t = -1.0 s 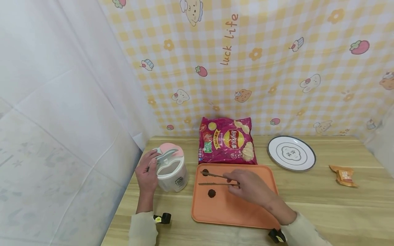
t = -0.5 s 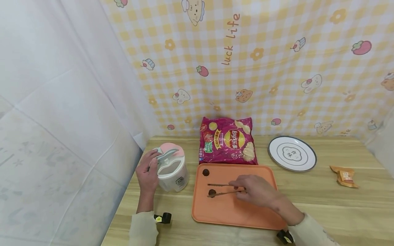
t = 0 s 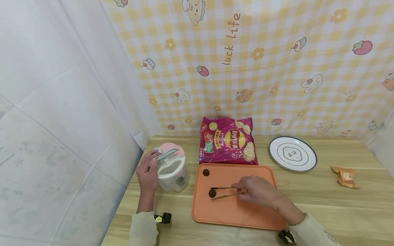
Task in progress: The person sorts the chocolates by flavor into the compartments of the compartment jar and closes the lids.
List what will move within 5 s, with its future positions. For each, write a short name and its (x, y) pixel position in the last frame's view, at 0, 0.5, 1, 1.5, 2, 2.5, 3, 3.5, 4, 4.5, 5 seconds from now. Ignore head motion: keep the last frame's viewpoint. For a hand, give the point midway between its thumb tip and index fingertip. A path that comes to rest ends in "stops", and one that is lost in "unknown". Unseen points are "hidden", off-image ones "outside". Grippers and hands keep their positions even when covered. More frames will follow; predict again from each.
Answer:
metal tongs: (239, 191) (238, 190) (239, 190) (238, 191) (234, 182) (219, 171) (205, 167) (203, 168) (203, 168) (204, 168) (214, 165)
round dark chocolate: (212, 193) (212, 193) (212, 193) (212, 194) (206, 182) (189, 167) (176, 163) (174, 164) (176, 167) hidden hidden
right hand: (234, 193) (234, 193) (234, 194) (233, 195) (231, 184) (216, 173) (200, 169) (197, 168) (198, 169) (198, 168) (207, 166)

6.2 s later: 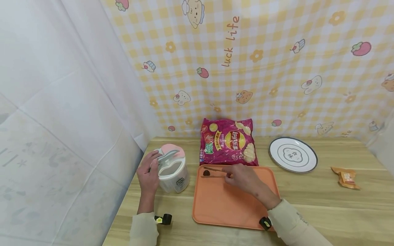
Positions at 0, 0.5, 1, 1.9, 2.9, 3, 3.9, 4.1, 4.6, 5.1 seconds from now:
metal tongs: (227, 174) (228, 175) (228, 175) (227, 171) (209, 170) (206, 170) (200, 171) (200, 170) (201, 171) (207, 171)
round dark chocolate: (206, 173) (206, 173) (206, 174) (204, 168) (180, 163) (177, 164) (173, 166) (173, 166) hidden hidden
right hand: (221, 177) (221, 178) (222, 179) (223, 175) (203, 170) (200, 170) (194, 172) (194, 172) (195, 172) (201, 172)

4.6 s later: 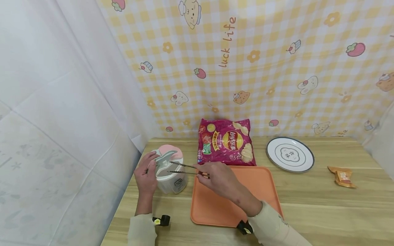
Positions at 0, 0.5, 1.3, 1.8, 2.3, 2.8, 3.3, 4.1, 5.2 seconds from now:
metal tongs: (199, 172) (205, 171) (255, 186) (268, 190) stops
pale blue jar flip lid: (165, 158) (165, 158) (165, 158) (165, 158) (165, 158) (165, 158) (165, 158) (165, 158) (167, 168)
left hand: (153, 160) (153, 160) (153, 160) (153, 160) (153, 160) (153, 160) (153, 160) (152, 160) (157, 168)
right hand: (193, 172) (199, 172) (251, 188) (264, 193) (266, 193) (252, 179) (202, 164) (174, 153) (172, 159)

